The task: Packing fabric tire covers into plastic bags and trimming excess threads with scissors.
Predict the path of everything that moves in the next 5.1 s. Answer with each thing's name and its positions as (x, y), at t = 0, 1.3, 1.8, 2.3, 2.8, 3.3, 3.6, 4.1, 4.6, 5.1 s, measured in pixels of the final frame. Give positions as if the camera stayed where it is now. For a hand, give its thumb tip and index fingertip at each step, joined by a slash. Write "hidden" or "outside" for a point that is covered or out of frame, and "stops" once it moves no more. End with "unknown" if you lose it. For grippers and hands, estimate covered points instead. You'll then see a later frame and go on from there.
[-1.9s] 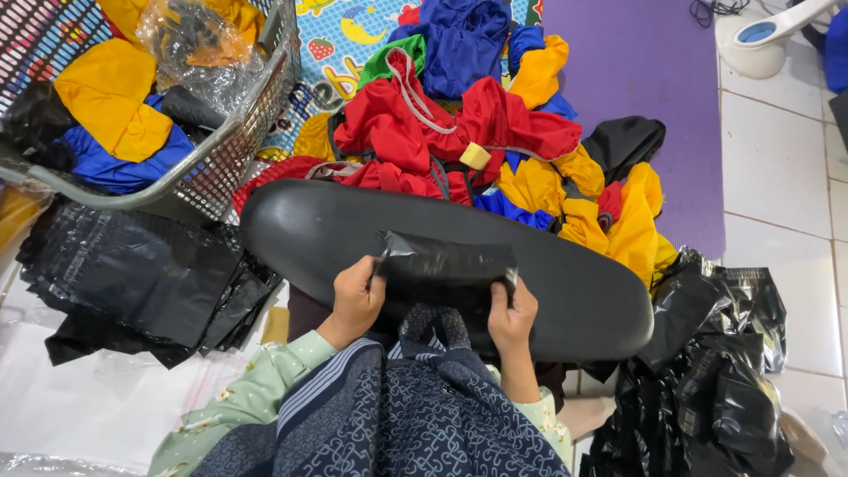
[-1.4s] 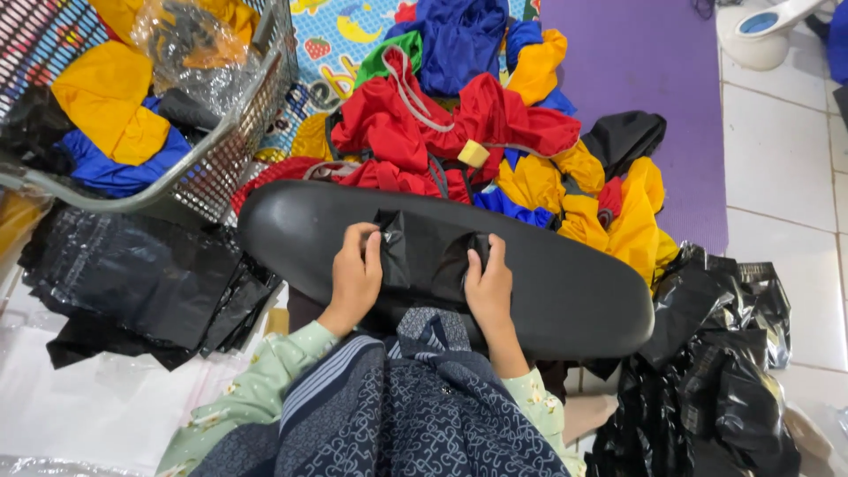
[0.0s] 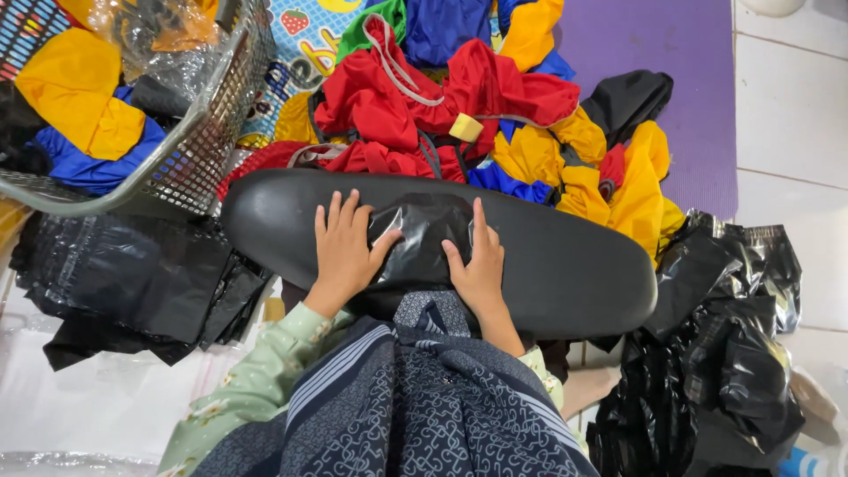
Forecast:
black plastic package: (420, 238) (425, 232) (446, 225) (552, 258) (710, 245) (703, 289) (725, 280) stops
yellow fabric tire cover with gray trim: (583, 189) (583, 189) (583, 189) (583, 189) (583, 189) (583, 189) (583, 189) (583, 189) (580, 139) (528, 162)
yellow fabric tire cover with gray trim: (530, 155) (530, 155) (530, 155) (530, 155) (530, 155) (530, 155) (530, 155) (530, 155) (530, 155) (449, 125)
left hand: (401, 233)/(370, 208) (389, 273)/(398, 259) (390, 263)/(388, 253) (412, 261)/(416, 245) (452, 278)/(456, 270) (455, 282)/(461, 260) (454, 279)/(455, 260) (498, 185)/(502, 169) (492, 180)/(490, 138) (468, 126)/(463, 118)
right hand: (445, 241)/(480, 200) (446, 276)/(428, 250) (459, 255)/(448, 256) (543, 282)/(531, 280) (748, 266)/(737, 255) (698, 287)/(703, 288) (688, 235)/(689, 232) (537, 179)/(544, 166) (591, 114)/(594, 117) (483, 180)/(518, 108)

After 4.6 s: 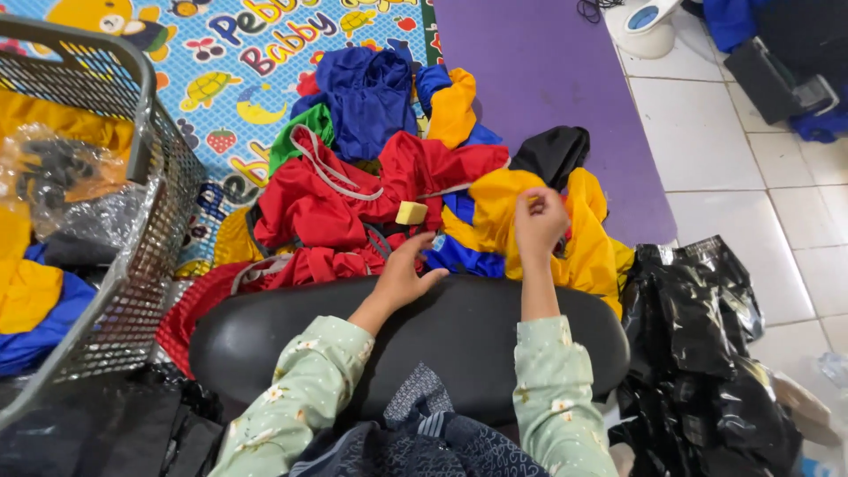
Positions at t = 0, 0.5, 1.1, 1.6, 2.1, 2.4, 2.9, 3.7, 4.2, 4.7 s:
yellow fabric tire cover with gray trim: (519, 219) (476, 257) (493, 216) (366, 325) (548, 211) (506, 233) (446, 263) (484, 458) (487, 316) (417, 261)
yellow fabric tire cover with gray trim: (474, 228) (396, 228) (311, 219) (297, 235) stops
left hand: (446, 274)/(435, 233) (411, 231)/(405, 219) (377, 206)/(411, 224) (419, 264)/(435, 253) (300, 215)/(320, 211) (434, 271)/(433, 237) (402, 249)/(378, 237) (459, 460)/outside (465, 339)/(527, 272) (459, 286)/(483, 244)
right hand: (523, 195)/(527, 198) (437, 287)/(454, 211) (400, 288)/(376, 263) (423, 293)/(425, 230) (620, 232)/(631, 226) (438, 255)/(448, 231) (561, 302)/(593, 305) (573, 455)/(575, 437) unknown

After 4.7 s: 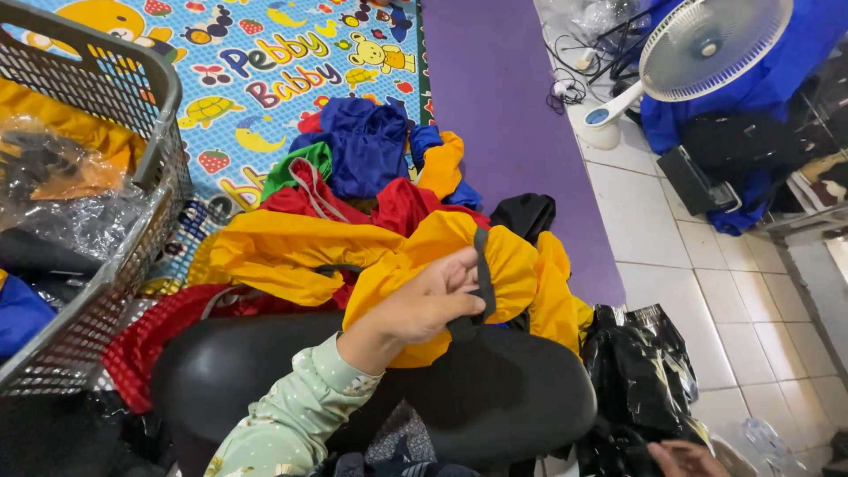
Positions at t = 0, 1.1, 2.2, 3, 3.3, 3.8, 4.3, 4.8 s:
yellow fabric tire cover with gray trim: (444, 278) (447, 270) (430, 240) (395, 248) (403, 251) (399, 255) (402, 259) (406, 261)
black-handled scissors: hidden (544, 251) (499, 268) (484, 263) (477, 266) (475, 264) (480, 271) (479, 272)
left hand: (488, 300)/(511, 266) (477, 255)/(470, 223) (461, 235)/(454, 208) (454, 245)/(451, 227) (456, 245)/(462, 238) (452, 240)/(454, 231) (459, 245)/(466, 235) (462, 248)/(468, 244)
right hand: (647, 443)/(660, 444) (553, 235)/(541, 210) (478, 292)/(496, 256) (461, 283)/(482, 251) (466, 277)/(481, 255) (469, 272)/(480, 252) (454, 290)/(485, 260) (471, 281)/(483, 261)

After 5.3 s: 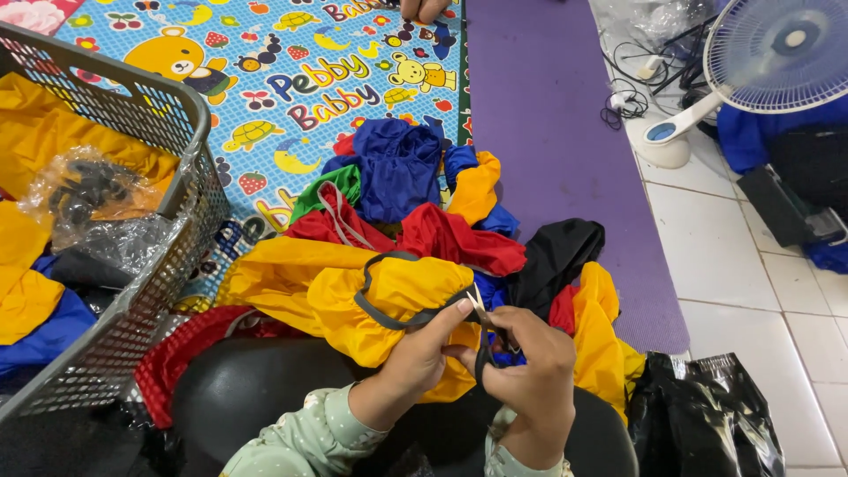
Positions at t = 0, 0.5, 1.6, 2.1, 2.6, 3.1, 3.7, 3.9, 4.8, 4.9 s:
yellow fabric tire cover with gray trim: (398, 311) (410, 310) (404, 309) (415, 316) (414, 316) (431, 318) (421, 328) (414, 329) (403, 322) (398, 319)
black-handled scissors: (485, 329) (489, 333) (493, 335) (502, 340) (503, 337) (555, 325) (504, 332) (497, 333) (522, 351) (505, 341)
left hand: (465, 300)/(471, 289) (468, 300)/(475, 291) (470, 306)/(482, 291) (481, 313)/(488, 307) (481, 311)/(481, 304) (466, 294)/(465, 284) (461, 289)/(451, 299) (464, 287)/(450, 303) (451, 276)/(441, 286) (450, 280)/(445, 272)
right hand: (455, 348)/(491, 318) (463, 347)/(490, 324) (449, 370)/(492, 330) (465, 369)/(505, 332) (476, 358)/(505, 329) (508, 332)/(550, 308) (481, 339)/(513, 323) (484, 338)/(505, 328) (465, 371)/(520, 324) (457, 367)/(502, 324)

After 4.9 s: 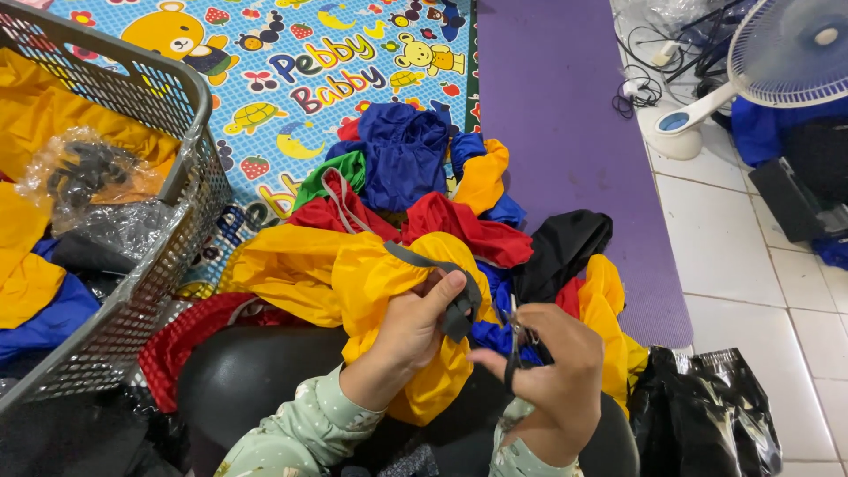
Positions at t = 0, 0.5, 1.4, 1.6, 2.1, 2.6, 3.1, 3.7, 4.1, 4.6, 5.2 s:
yellow fabric tire cover with gray trim: (404, 313) (415, 303) (415, 310) (420, 314) (422, 312) (425, 315) (429, 310) (416, 308) stops
black-handled scissors: (514, 339) (512, 329) (510, 328) (509, 327) (505, 328) (526, 325) (516, 331) (514, 334) stops
left hand: (458, 274)/(453, 266) (465, 283)/(467, 269) (463, 279)/(459, 267) (460, 277)/(461, 265) (469, 284)/(468, 271) (468, 283)/(470, 269) (464, 277)/(472, 270) (461, 274)/(463, 264) stops
right hand: (464, 364)/(511, 322) (486, 332)/(512, 313) (484, 340)/(510, 317) (484, 339)/(511, 316) (472, 340)/(509, 317) (486, 330)/(533, 310) (486, 342)/(518, 313) (486, 346)/(516, 326) (490, 338)/(514, 321) (491, 333)/(512, 322) (487, 346)/(512, 324)

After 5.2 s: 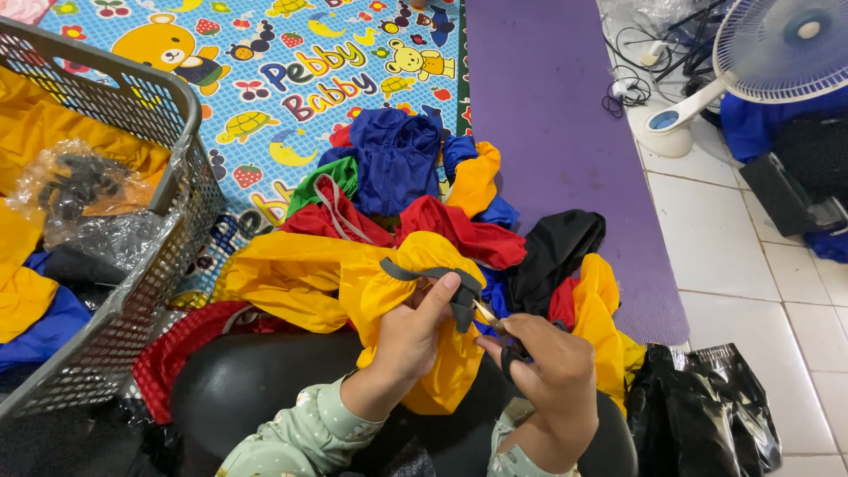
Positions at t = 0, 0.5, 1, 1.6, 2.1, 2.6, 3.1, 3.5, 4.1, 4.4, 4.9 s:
black-handled scissors: (504, 337) (514, 352) (509, 348) (508, 346) (504, 343) (533, 352) (498, 332) stops
left hand: (451, 278)/(451, 268) (462, 283)/(458, 280) (463, 284)/(461, 283) (463, 283)/(459, 279) (466, 287)/(460, 286) (457, 282)/(461, 261) (466, 293)/(467, 284) (464, 291)/(464, 282) (464, 290)/(463, 286) (464, 285)/(460, 274) (467, 291)/(462, 285)
right hand: (481, 347)/(504, 325) (539, 405)/(501, 365) (524, 395)/(498, 363) (519, 394)/(502, 356) (501, 390)/(501, 355) (507, 397)/(519, 337) (466, 359)/(501, 325) (464, 361)/(501, 332) (466, 353)/(498, 328) (472, 336)/(497, 323) (458, 366)/(501, 329)

